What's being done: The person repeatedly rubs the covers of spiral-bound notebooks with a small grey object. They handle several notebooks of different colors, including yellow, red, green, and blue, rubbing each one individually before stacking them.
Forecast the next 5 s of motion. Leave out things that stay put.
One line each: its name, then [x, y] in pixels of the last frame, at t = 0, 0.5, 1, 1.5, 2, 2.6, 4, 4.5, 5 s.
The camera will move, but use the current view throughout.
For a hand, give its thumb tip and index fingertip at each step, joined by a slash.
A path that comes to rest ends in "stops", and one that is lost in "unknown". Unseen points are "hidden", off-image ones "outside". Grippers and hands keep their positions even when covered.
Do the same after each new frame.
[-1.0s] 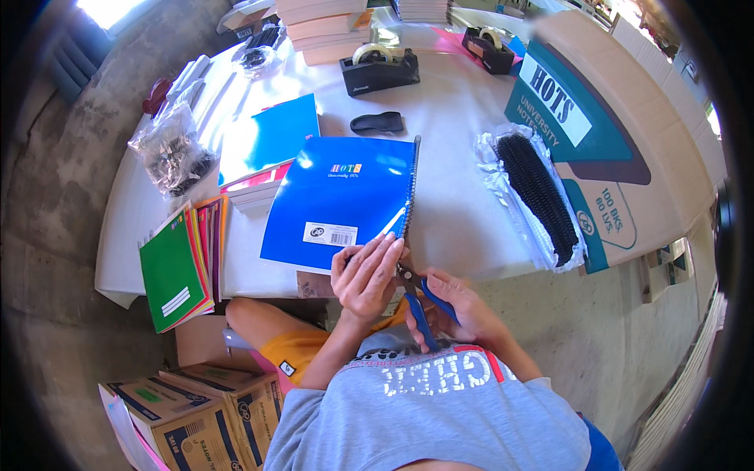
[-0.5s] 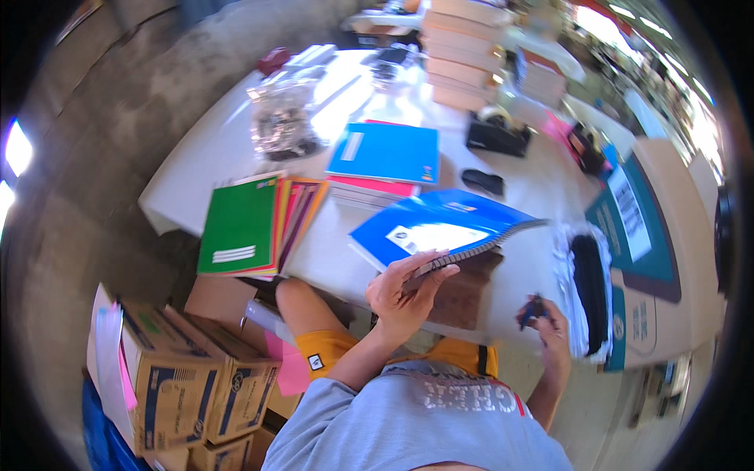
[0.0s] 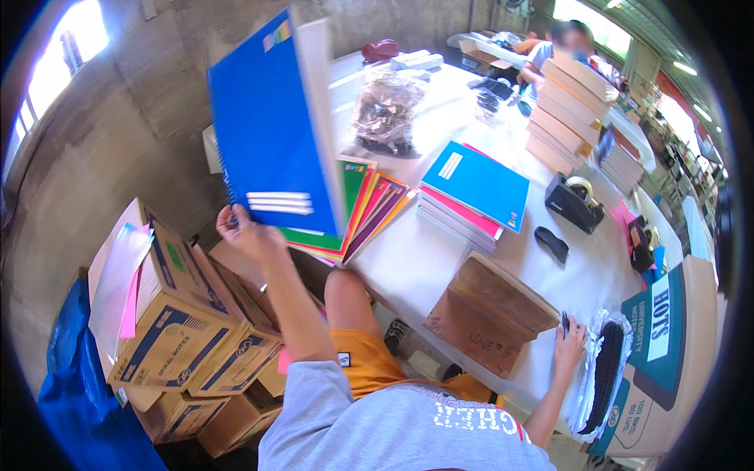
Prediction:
dark blue spiral notebook: [273, 130] [320, 201] stops
blue-handled pliers: [565, 324] [571, 341] stops
large HOTS cardboard box: [666, 353] [666, 353] [677, 375] [678, 374] [688, 373] [692, 374] [686, 365] stops
light blue unbound notebook: [477, 185] [477, 185] [477, 185] [477, 185] [477, 185] [477, 185] [477, 185] [488, 185] [557, 158]
brown wooden stand: [490, 313] [490, 313] [490, 313] [490, 313] [490, 313] [490, 313] [525, 307] stops
left hand: [233, 206]/[225, 207] [298, 192]/[260, 189] [630, 346]/[646, 279] [651, 377]/[651, 315] [669, 382]/[676, 321] [680, 350]/[685, 319] [499, 310]/[482, 260] [503, 313]/[479, 274] [505, 310]/[477, 267]
right hand: [560, 328]/[572, 317] [647, 397]/[664, 424] [609, 429]/[614, 462] [593, 448]/outside [619, 448]/outside [644, 421]/[650, 443] [615, 267]/[619, 260] [517, 200]/[524, 198] [590, 181]/[596, 167]

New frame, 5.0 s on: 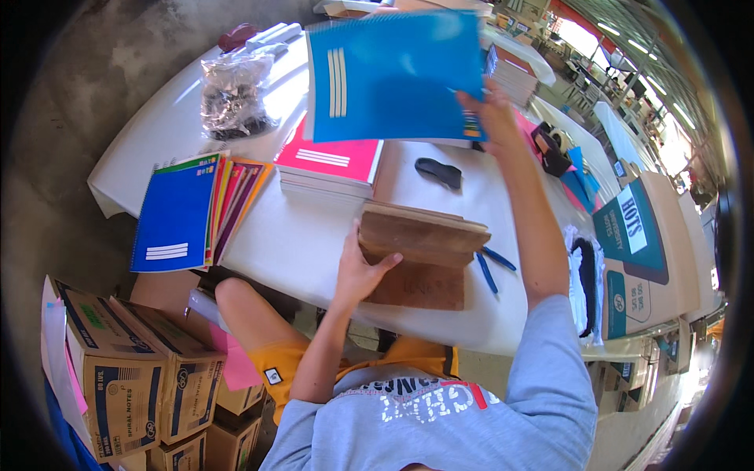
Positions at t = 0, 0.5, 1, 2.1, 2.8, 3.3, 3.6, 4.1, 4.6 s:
light blue unbound notebook: [396, 77] [441, 265] [428, 257] [423, 186] [475, 225] [475, 225] [462, 225] [462, 219] [466, 221]
brown wooden stand: [418, 253] [422, 265] [426, 279] stops
single black spiral coil: hidden hidden hidden hidden hidden hidden hidden [596, 233] [551, 236]
left hand: [398, 259]/[353, 223] [360, 249]/[327, 209] [366, 286]/[346, 264] [348, 231]/[337, 214] [365, 225]/[305, 178] [526, 259]/[495, 227] [517, 260]/[495, 237] [516, 256]/[487, 235] [515, 244]/[499, 236]
right hand: [455, 92]/[460, 76] [498, 270]/[518, 243] [471, 290]/[492, 267] [476, 224]/[482, 200] [542, 254]/[563, 237] [567, 267]/[574, 262] [568, 261]/[575, 260] [595, 249]/[597, 224] [541, 240]/[537, 219]

